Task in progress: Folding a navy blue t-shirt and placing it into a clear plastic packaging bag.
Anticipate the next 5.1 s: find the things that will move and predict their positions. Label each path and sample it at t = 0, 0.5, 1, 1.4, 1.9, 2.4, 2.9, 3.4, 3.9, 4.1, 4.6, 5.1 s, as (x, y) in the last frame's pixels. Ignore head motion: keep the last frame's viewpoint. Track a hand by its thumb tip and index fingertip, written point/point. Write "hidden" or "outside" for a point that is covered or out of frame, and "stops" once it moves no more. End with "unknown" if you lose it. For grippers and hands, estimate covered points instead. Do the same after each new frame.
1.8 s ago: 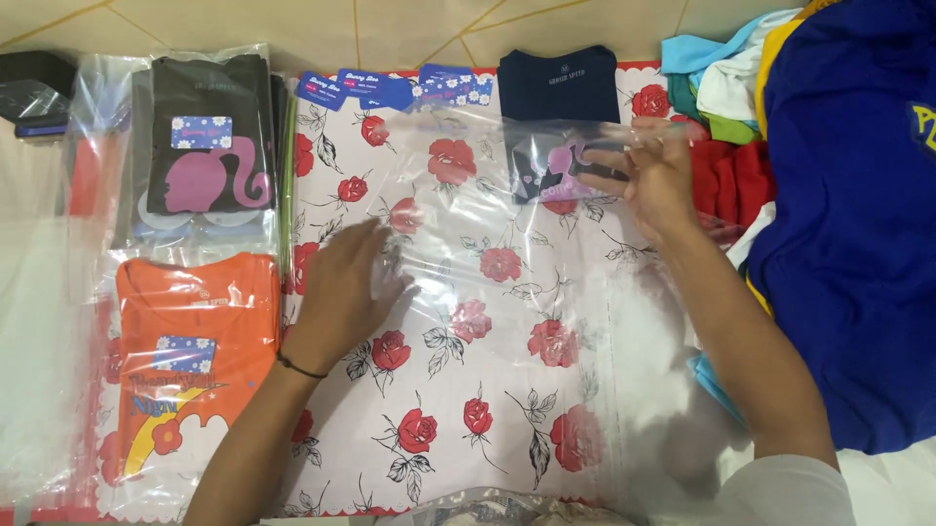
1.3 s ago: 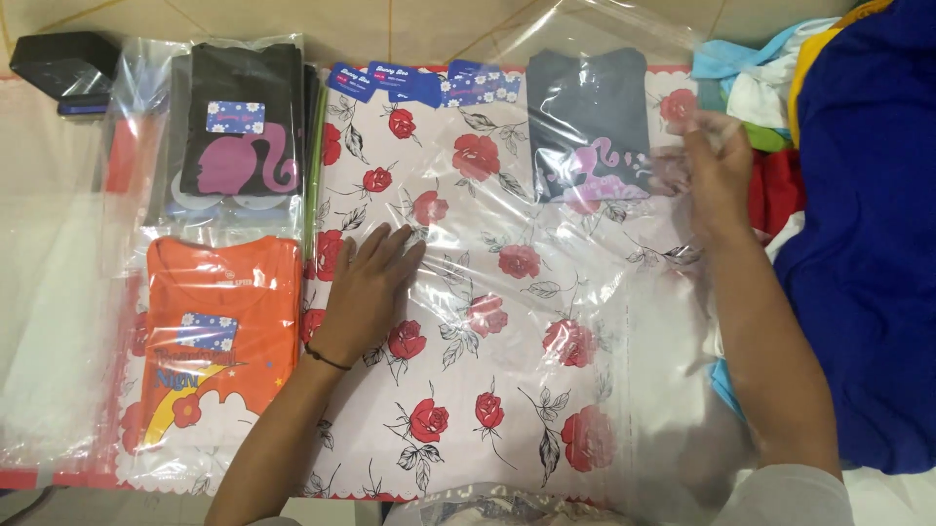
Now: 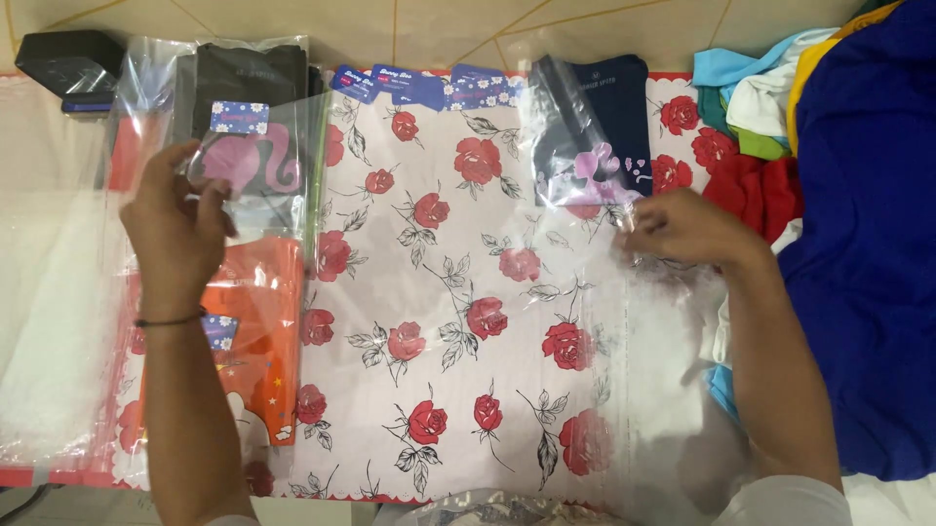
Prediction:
clear plastic packaging bag: (409, 197) (348, 262) (349, 261) (349, 263) (348, 260) stops
folded navy t-shirt with pink print: (591, 130) (591, 130) (592, 130) (601, 137) (602, 147) (601, 148) (601, 149) (586, 170) (579, 179) stops
left hand: (216, 183)/(202, 148) (302, 169)/(284, 130) (509, 275)/(542, 257) (512, 267)/(507, 270) (500, 272)/(520, 259) (506, 263)/(513, 261) (505, 262)/(511, 258) (494, 252)/(502, 247) (498, 258)/(512, 252) (496, 259)/(509, 253) (497, 258)/(510, 252) (497, 254)/(502, 253)
right hand: (617, 242)/(644, 237) (582, 242)/(573, 227) (589, 199)/(583, 184) (614, 187)/(609, 185) (612, 190)/(604, 191) (608, 191)/(600, 193) (608, 192)/(601, 192) (580, 216)/(579, 216) (578, 221)/(576, 223) (577, 222)/(575, 225) (565, 222)/(566, 224) (553, 234)/(557, 231)

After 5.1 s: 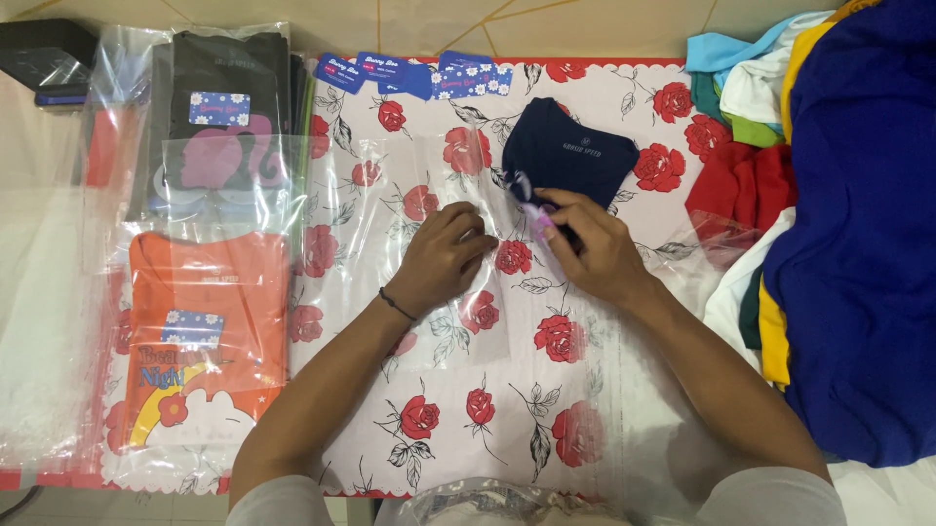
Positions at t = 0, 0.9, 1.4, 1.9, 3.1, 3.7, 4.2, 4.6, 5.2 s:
clear plastic packaging bag: (329, 253) (327, 253) (328, 252) (327, 252) (323, 254) (324, 255) (344, 246) (354, 238) (370, 224)
folded navy t-shirt with pink print: (566, 172) (550, 193) (551, 202) (536, 249) (526, 264) (520, 258) (528, 266) (537, 273) (529, 262)
left hand: (488, 246)/(493, 245) (473, 234)/(475, 239) (471, 229)/(475, 232) (461, 224)/(464, 229) (458, 224)/(462, 231) (461, 232)/(450, 195) (469, 271)/(437, 214) (478, 259)/(451, 201) (471, 295)/(446, 228)
right hand: (544, 225)/(548, 222) (534, 264)/(499, 253) (529, 273)/(499, 264) (528, 328)/(499, 324) (490, 214)/(484, 197) (481, 202)/(462, 171) (502, 212)/(494, 184) (516, 218)/(504, 194) (506, 197)/(504, 174)

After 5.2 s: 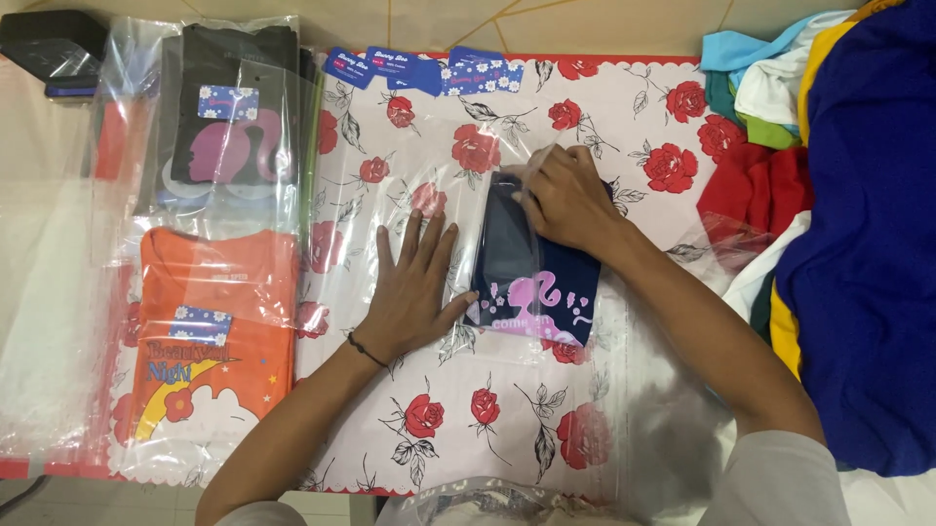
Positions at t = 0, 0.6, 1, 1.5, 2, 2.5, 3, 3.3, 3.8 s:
clear plastic packaging bag: (377, 222) (378, 219) (382, 221) (381, 218) (414, 224) (419, 218) stops
folded navy t-shirt with pink print: (537, 263) (537, 245) (518, 263) (501, 238) (527, 250) (523, 245) (490, 232) (482, 222) (470, 211)
left hand: (477, 296)/(454, 228) (488, 312)/(458, 227) (491, 322)/(457, 227) (491, 328)/(459, 233) (509, 348)/(494, 249) (502, 347)/(480, 248) (502, 347)/(475, 250) (504, 349)/(478, 250) (481, 332)/(443, 248)
right hand: (515, 197)/(513, 173) (505, 236)/(513, 178) (482, 278)/(466, 218) (469, 240)/(451, 177) (506, 233)/(511, 160) (487, 284)/(474, 217) (473, 264)/(450, 208) (474, 261)/(444, 200) (469, 256)/(451, 195)

